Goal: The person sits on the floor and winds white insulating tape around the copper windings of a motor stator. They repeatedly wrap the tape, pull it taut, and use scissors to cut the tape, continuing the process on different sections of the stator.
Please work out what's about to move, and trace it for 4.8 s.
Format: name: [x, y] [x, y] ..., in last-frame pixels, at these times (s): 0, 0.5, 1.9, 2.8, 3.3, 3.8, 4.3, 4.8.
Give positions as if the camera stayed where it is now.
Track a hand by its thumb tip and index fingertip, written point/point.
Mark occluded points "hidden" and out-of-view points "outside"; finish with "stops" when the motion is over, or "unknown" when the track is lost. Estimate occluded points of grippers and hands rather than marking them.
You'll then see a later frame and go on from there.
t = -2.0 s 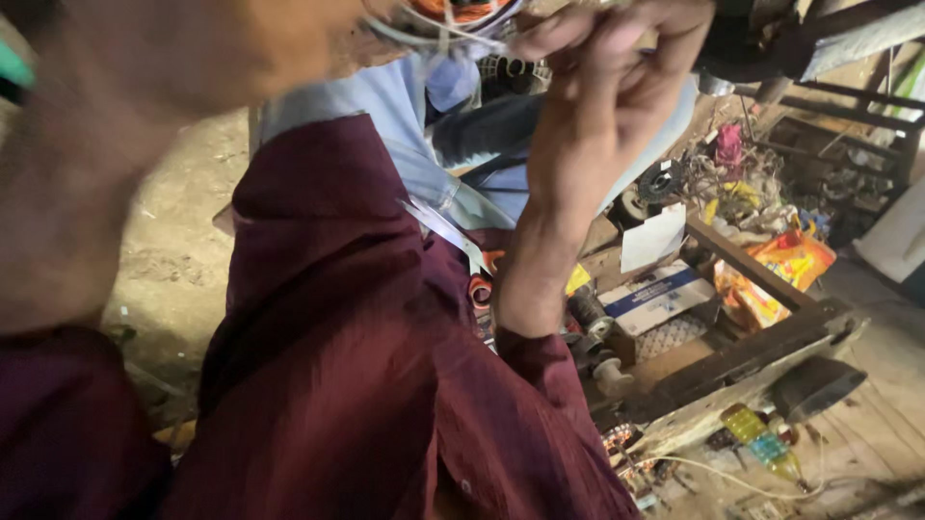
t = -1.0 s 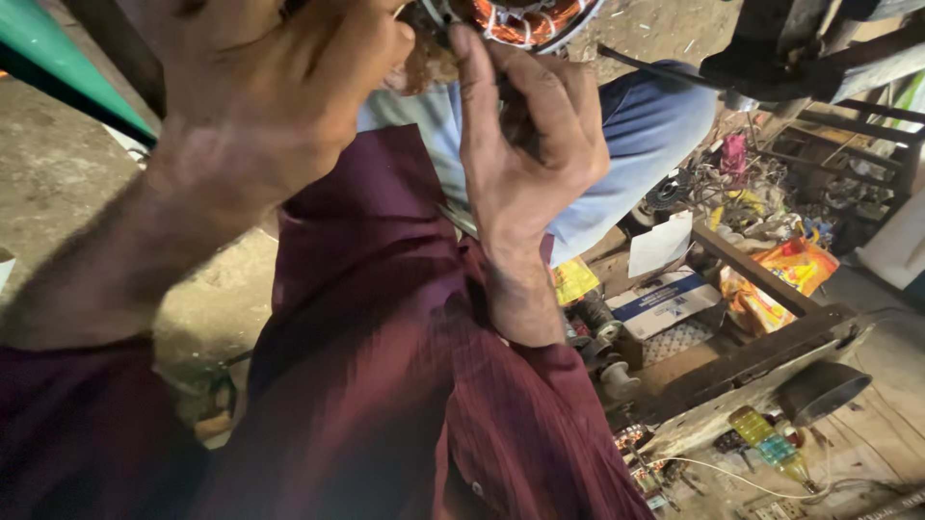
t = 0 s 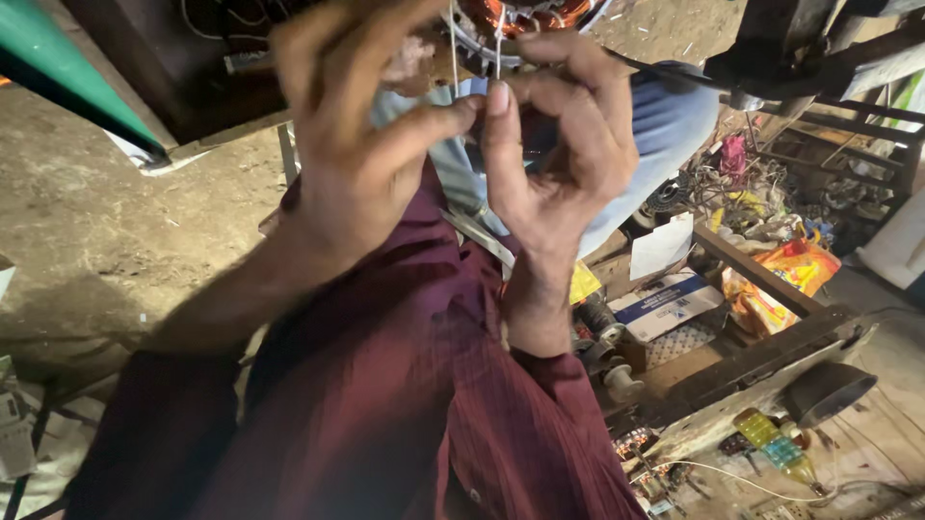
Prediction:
motor stator with copper windings: [528, 14] outside outside outside outside outside outside outside
short white binding tape: [455, 61] [453, 67] [493, 31] [483, 34] [447, 23] [419, 7] [378, 27] outside
left hand: [462, 107]/[458, 109] [460, 153]/[444, 131] [416, 34]/[451, 24] [452, 48]/[448, 25] outside outside outside outside
right hand: [504, 96]/[516, 97] [439, 146]/[500, 52] [491, 74]/[521, 20] [473, 86]/[515, 92] [479, 52]/[500, 57] [477, 35]/[546, 60] [418, 104]/[526, 49] [405, 16]/outside

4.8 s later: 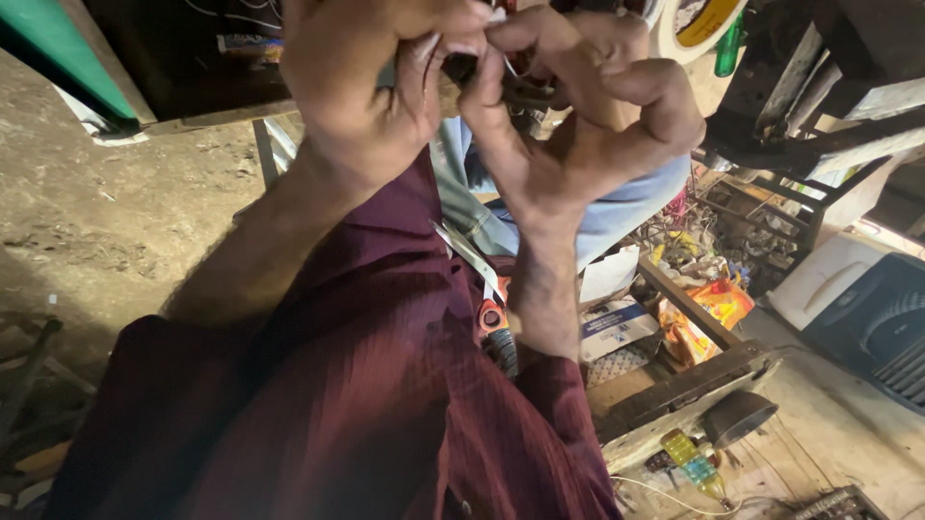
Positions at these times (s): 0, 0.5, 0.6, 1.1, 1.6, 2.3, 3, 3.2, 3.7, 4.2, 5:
motor stator with copper windings: [556, 36] [561, 23] [564, 21] [573, 25] [563, 50] [590, 82] [579, 67] stops
orange-handled scissors: [487, 285] [487, 285] [487, 285] [487, 285] [487, 285] [492, 285] [489, 275] [495, 279] [551, 255] [468, 247] [449, 152]
short white binding tape: [494, 20] [482, 44] [485, 46] [472, 37] [514, 48] [490, 44] [467, 40] [449, 42] [496, 31] [496, 34] [494, 39]
left hand: outside/[476, 10] [478, 25]/[466, 47] [478, 27]/[462, 46] outside [472, 9]/[491, 15] [463, 72]/[474, 65] [416, 51]/[421, 56] [433, 86]/[413, 47] [459, 56]/[469, 36] [405, 37]/[453, 6] [418, 58]/[454, 1]
right hand: [479, 56]/[619, 72] [485, 59]/[512, 51] [492, 69]/[507, 65] [509, 129]/[507, 109] [529, 98]/[533, 83] [517, 282]/[522, 269] [498, 309]/[509, 281] [513, 308]/[513, 272] [564, 295]/[572, 261] [492, 342]/[441, 278] [436, 245]/[424, 180]

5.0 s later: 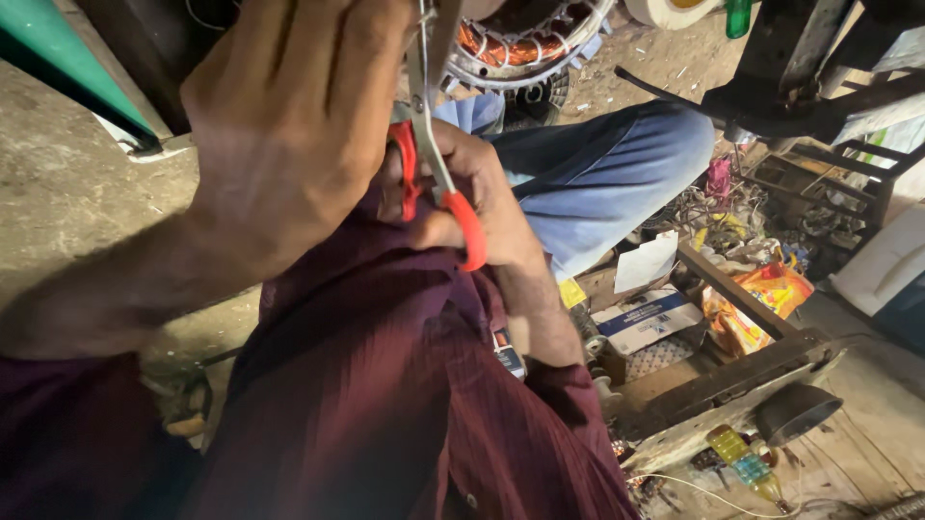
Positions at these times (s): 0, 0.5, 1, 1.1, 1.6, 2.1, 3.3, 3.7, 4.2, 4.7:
orange-handled scissors: [428, 144] [423, 140] [388, 159] [431, 183] [485, 274] stops
short white binding tape: [428, 14] [434, 21] [503, 131] [514, 148] [561, 222] [630, 230] [606, 214] [604, 212] [558, 232] [556, 241]
left hand: [355, 45]/outside [333, 38]/[383, 15] [299, 10]/[312, 27] [325, 50]/[331, 57] [555, 236]/[563, 198] [569, 229]/[583, 222] [568, 203]/[594, 210] [561, 203]/[576, 206] [550, 227]/[555, 225] [547, 241]/[544, 242]
right hand: [400, 237]/[396, 174] [361, 210]/[432, 180] [386, 239]/[439, 202] [441, 268]/[467, 239] [558, 230]/[571, 204] [669, 215]/[671, 210] [595, 217]/[593, 208] [591, 212]/[592, 203] [578, 221]/[576, 208] [575, 240]/[573, 232]

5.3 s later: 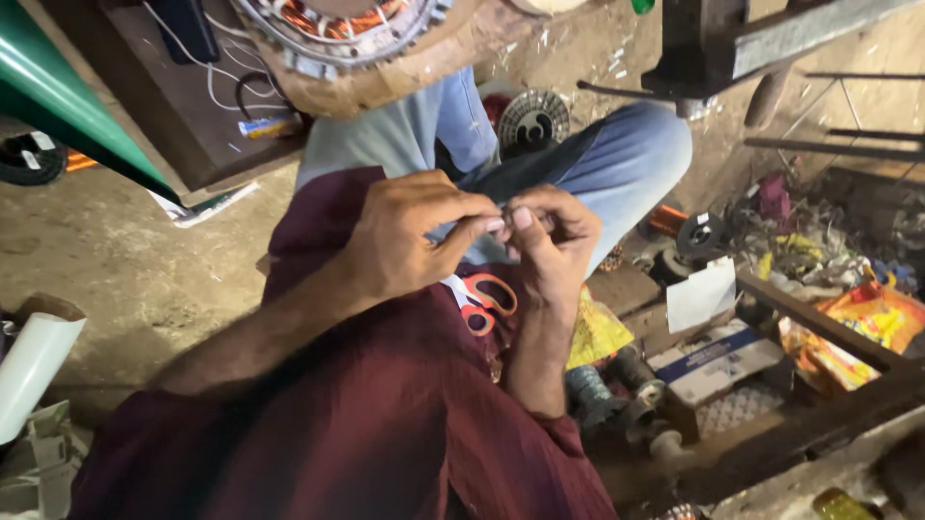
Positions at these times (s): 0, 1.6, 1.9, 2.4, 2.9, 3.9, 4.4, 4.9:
long white binding tape: hidden outside [567, 192] [444, 140] [522, 104] [446, 75] [470, 167] [457, 89]
right hand: [522, 213]/[521, 206] [449, 229]/[438, 204] [580, 207]/[554, 187] [596, 223]/[609, 201] [517, 197]/[520, 195] [564, 196]/[596, 191] [512, 270]/[520, 265] [492, 231]/[508, 219]

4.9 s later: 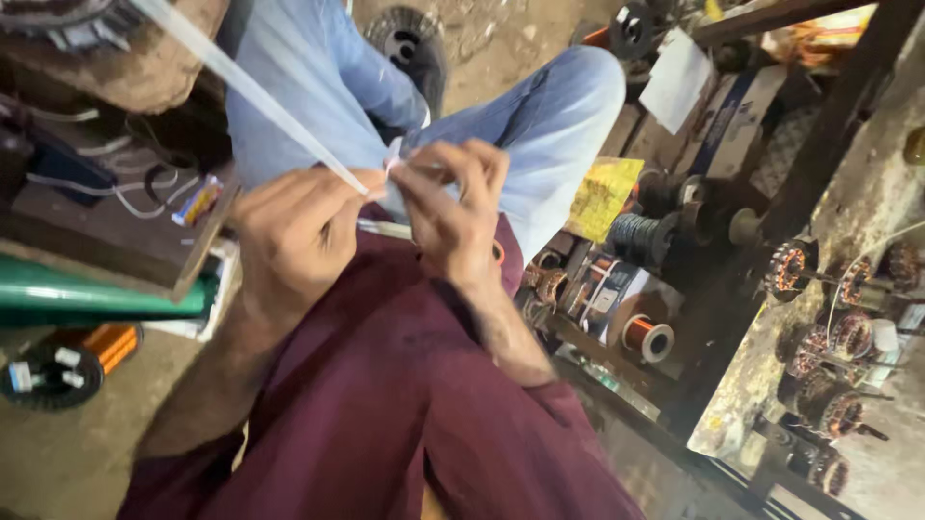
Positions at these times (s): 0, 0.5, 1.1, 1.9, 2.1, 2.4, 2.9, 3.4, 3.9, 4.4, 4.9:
orange-handled scissors: [405, 233] [405, 233] [405, 233] [446, 249] [447, 243] [466, 223] outside hidden hidden hidden hidden
long white binding tape: [275, 113] [250, 136] [227, 160] [172, 22] [172, 22] [172, 22] hidden hidden hidden hidden hidden
left hand: [356, 190]/[371, 186] [371, 237]/[379, 228] [336, 242]/[352, 236] [319, 154]/[253, 116] [342, 177]/[302, 176] [332, 198]/[308, 205] [325, 168]/[312, 184] outside outside outside outside
right hand: [405, 189]/[399, 170] [420, 219]/[432, 210] [400, 252]/[396, 239] [490, 290]/[465, 247] [484, 297]/[456, 240] [492, 254]/[471, 207] outside outside outside outside outside

